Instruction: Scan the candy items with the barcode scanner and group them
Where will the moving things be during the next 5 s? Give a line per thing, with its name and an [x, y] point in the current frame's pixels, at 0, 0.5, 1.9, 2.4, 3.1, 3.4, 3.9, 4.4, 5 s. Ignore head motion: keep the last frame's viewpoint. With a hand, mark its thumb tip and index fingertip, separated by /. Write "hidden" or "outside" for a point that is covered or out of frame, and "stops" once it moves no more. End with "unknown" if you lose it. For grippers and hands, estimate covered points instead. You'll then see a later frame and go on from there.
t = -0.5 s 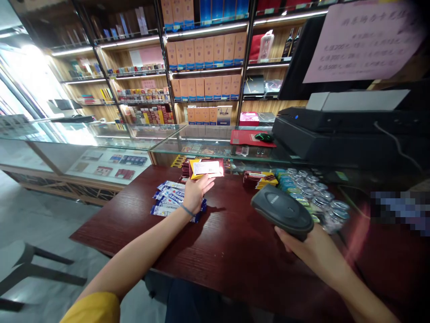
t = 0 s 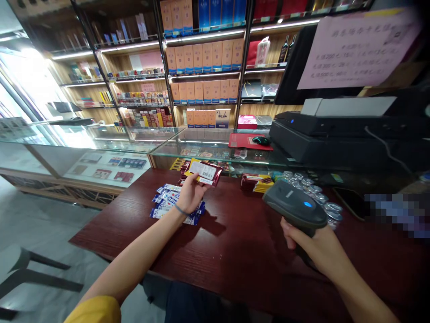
dark gray handheld barcode scanner: [296, 208] [327, 200] [350, 198] [351, 197] [339, 203] [333, 203] [331, 201] [307, 203] [279, 209]
maroon and yellow candy packet: [204, 171] [217, 173] [260, 204] [260, 199] stops
maroon and yellow candy packet: hidden hidden hidden hidden [197, 165] [195, 165] [197, 154] [220, 169] [222, 173]
left hand: [200, 172]/[202, 169] [207, 165]/[218, 164] [252, 207]/[258, 206] [257, 203]/[261, 202] [192, 168]/[196, 164] [192, 174]/[196, 171] [194, 160]/[191, 161] [224, 176]/[218, 173] [227, 181]/[222, 176]
right hand: [279, 221]/[284, 230] [301, 211]/[308, 224] [322, 208]/[327, 216] [322, 208]/[328, 218] [310, 211]/[312, 217] [305, 213]/[307, 219] [303, 212]/[308, 222] [289, 216]/[294, 228] [273, 224]/[276, 228]

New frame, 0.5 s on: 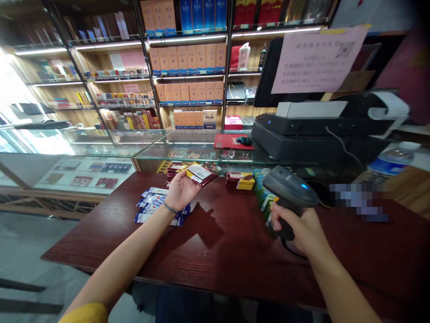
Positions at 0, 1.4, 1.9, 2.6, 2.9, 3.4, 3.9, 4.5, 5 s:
dark gray handheld barcode scanner: [290, 192] [307, 189] [308, 188] [299, 194] [294, 194] [293, 193] [276, 196] [255, 203] [280, 194]
maroon and yellow candy packet: [200, 174] [243, 200] [243, 196] stops
maroon and yellow candy packet: hidden hidden hidden [183, 167] [180, 167] [181, 156] [204, 169] [206, 173] [209, 173]
left hand: [189, 167]/[201, 165] [235, 204]/[241, 202] [239, 200]/[244, 199] [177, 170]/[181, 166] [177, 176]/[182, 173] [177, 162]/[175, 163] [206, 177]/[202, 173] [209, 181]/[206, 176] [209, 180]/[205, 180]
right hand: [271, 203]/[277, 214] [287, 199]/[291, 206] [287, 199]/[292, 208] [277, 203]/[280, 207] [274, 205]/[276, 210] [273, 204]/[277, 213] [261, 209]/[266, 219] [250, 217]/[253, 221] [265, 206]/[271, 219]

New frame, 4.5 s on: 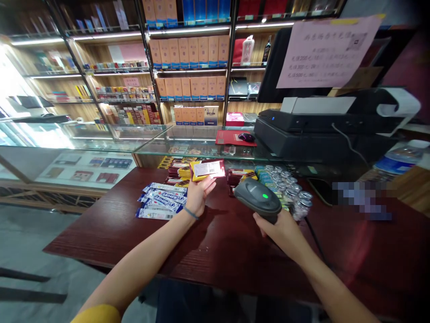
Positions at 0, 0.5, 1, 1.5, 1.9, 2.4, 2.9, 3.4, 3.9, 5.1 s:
dark gray handheld barcode scanner: [258, 200] [285, 191] [313, 183] [317, 183] [313, 183] [307, 185] [274, 195] [273, 196] [275, 193] [254, 202]
maroon and yellow candy packet: [208, 170] [211, 169] [243, 188] [247, 191] [243, 190] stops
maroon and yellow candy packet: hidden hidden hidden hidden hidden [185, 162] [185, 162] [183, 162] [182, 156] [206, 170]
left hand: [211, 177]/[208, 172] [212, 176]/[207, 176] [237, 191]/[239, 189] [244, 197]/[247, 193] [244, 198]/[248, 194] [217, 176]/[219, 174] [175, 168]/[177, 166] [179, 173]/[187, 168] [177, 162]/[179, 159] [206, 175]/[205, 173]
right hand: [253, 214]/[255, 218] [268, 203]/[275, 216] [291, 196]/[297, 206] [295, 195]/[299, 206] [291, 195]/[296, 206] [286, 197]/[290, 205] [261, 208]/[268, 222] [259, 207]/[267, 221] [262, 205]/[269, 219] [249, 215]/[252, 216]

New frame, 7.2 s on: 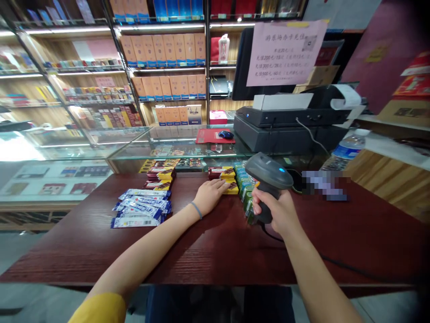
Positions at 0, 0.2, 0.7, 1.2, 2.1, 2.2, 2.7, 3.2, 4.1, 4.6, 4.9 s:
dark gray handheld barcode scanner: [268, 177] [266, 179] [262, 181] [261, 181] [262, 182] [261, 182] [234, 199] [250, 188] [269, 177] stops
maroon and yellow candy packet: [228, 184] [215, 186] [215, 186] [215, 186] [215, 186] [215, 186] [215, 186] [215, 186] hidden hidden hidden
maroon and yellow candy packet: [163, 164] [163, 164] [163, 164] [158, 168] [167, 165] [171, 166] [171, 171] [176, 173] [227, 182] [228, 183] [222, 184]
left hand: [224, 194]/[231, 186] [198, 181]/[203, 177] [159, 179]/[163, 168] [159, 183]/[161, 174] [176, 176]/[170, 154] [179, 177]/[173, 155] [181, 182]/[176, 162] [185, 184]/[178, 162] [221, 195]/[226, 186] [225, 192]/[226, 187] [202, 182]/[205, 178]
right hand: [252, 189]/[257, 197] [249, 190]/[254, 197] [244, 191]/[250, 199] [244, 192]/[249, 198] [245, 192]/[250, 200] [244, 193]/[250, 201] [228, 214]/[234, 219] [237, 202]/[242, 211] [253, 189]/[258, 197] stops

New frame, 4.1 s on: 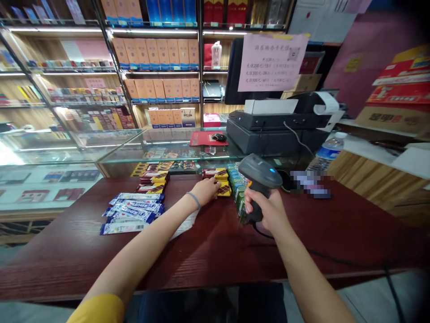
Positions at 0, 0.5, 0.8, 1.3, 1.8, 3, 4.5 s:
dark gray handheld barcode scanner: [259, 177] [257, 177] [258, 179] [255, 181] [253, 181] [252, 182] [246, 186]
maroon and yellow candy packet: [152, 188] [152, 188] [152, 188] [152, 188] [151, 191] [153, 166] [170, 170]
left hand: [215, 196]/[220, 188] [218, 193]/[220, 189] [196, 184]/[199, 180] [158, 187]/[148, 187] [167, 192]/[151, 185] [147, 162]/[171, 158] [153, 164]/[184, 163]
right hand: [245, 189]/[249, 197] [244, 189]/[248, 198] [243, 189]/[247, 197] [238, 192]/[244, 199] [236, 192]/[241, 200] [236, 193]/[242, 201] [233, 199]/[238, 206]

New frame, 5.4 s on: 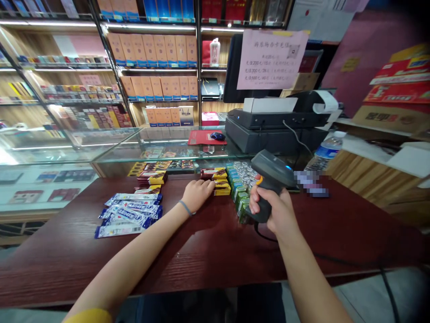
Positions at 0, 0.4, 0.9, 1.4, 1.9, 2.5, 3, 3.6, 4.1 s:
dark gray handheld barcode scanner: [272, 176] [272, 176] [268, 177] [249, 184] [248, 184] [249, 184] [234, 191] [226, 195] [256, 180]
maroon and yellow candy packet: [219, 184] [222, 183] [210, 183] stops
maroon and yellow candy packet: [152, 175] [152, 175] [152, 175] [152, 175] [150, 177] [146, 162] [158, 166] [165, 170] [181, 174]
left hand: [209, 188]/[211, 187] [211, 193]/[219, 187] [188, 178]/[192, 175] [149, 181]/[157, 175] [148, 183]/[154, 178] [149, 167]/[146, 161] [165, 172]/[161, 169] [171, 176]/[168, 171] [181, 175]/[181, 171]
right hand: [255, 187]/[257, 186] [254, 189]/[255, 190] [250, 189]/[255, 196] [233, 197]/[239, 205] [232, 197]/[238, 205] [233, 197]/[238, 206] [224, 203]/[230, 212] [221, 209]/[227, 216] [240, 191]/[244, 201]

